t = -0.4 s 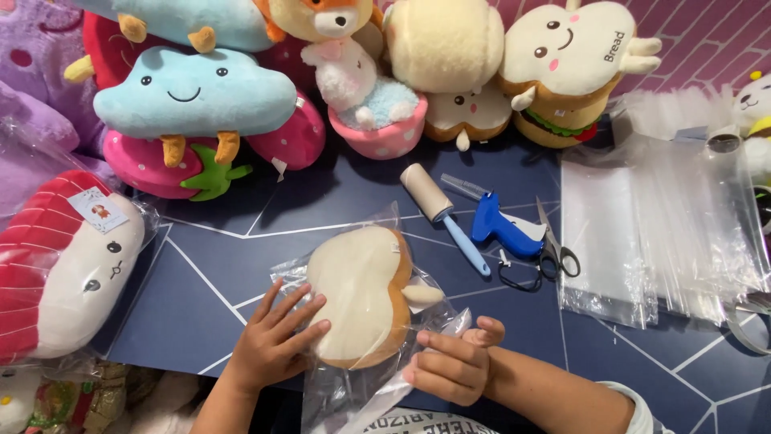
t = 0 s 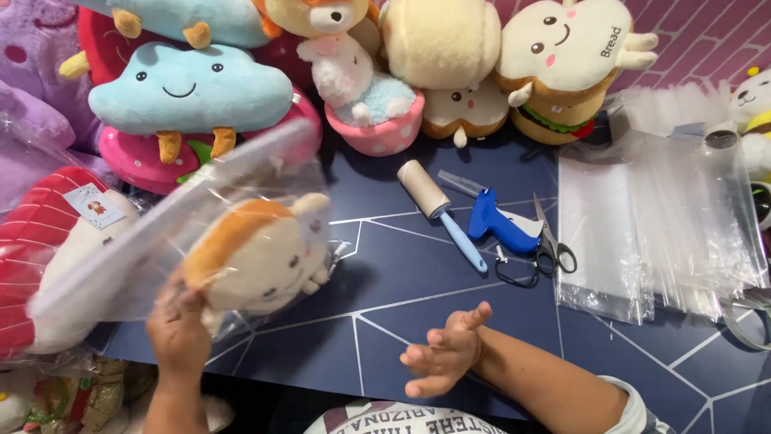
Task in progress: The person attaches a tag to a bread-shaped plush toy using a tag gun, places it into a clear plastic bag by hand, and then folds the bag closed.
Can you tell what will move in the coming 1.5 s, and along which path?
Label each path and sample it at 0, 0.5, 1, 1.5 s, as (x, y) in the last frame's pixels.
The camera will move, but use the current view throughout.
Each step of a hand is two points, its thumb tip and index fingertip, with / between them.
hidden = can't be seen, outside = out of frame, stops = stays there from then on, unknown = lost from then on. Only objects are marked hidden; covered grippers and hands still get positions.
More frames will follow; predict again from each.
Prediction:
bread plush toy in clear plastic bag: (257, 257) (114, 234) (108, 244) (113, 238)
left hand: (197, 291)/(193, 267) (39, 280)/(35, 267) (133, 272)/(14, 339) (140, 294)/(18, 383)
right hand: (417, 375)/(406, 392) (389, 327)/(382, 338) (386, 322)/(380, 334) (382, 315)/(375, 322)

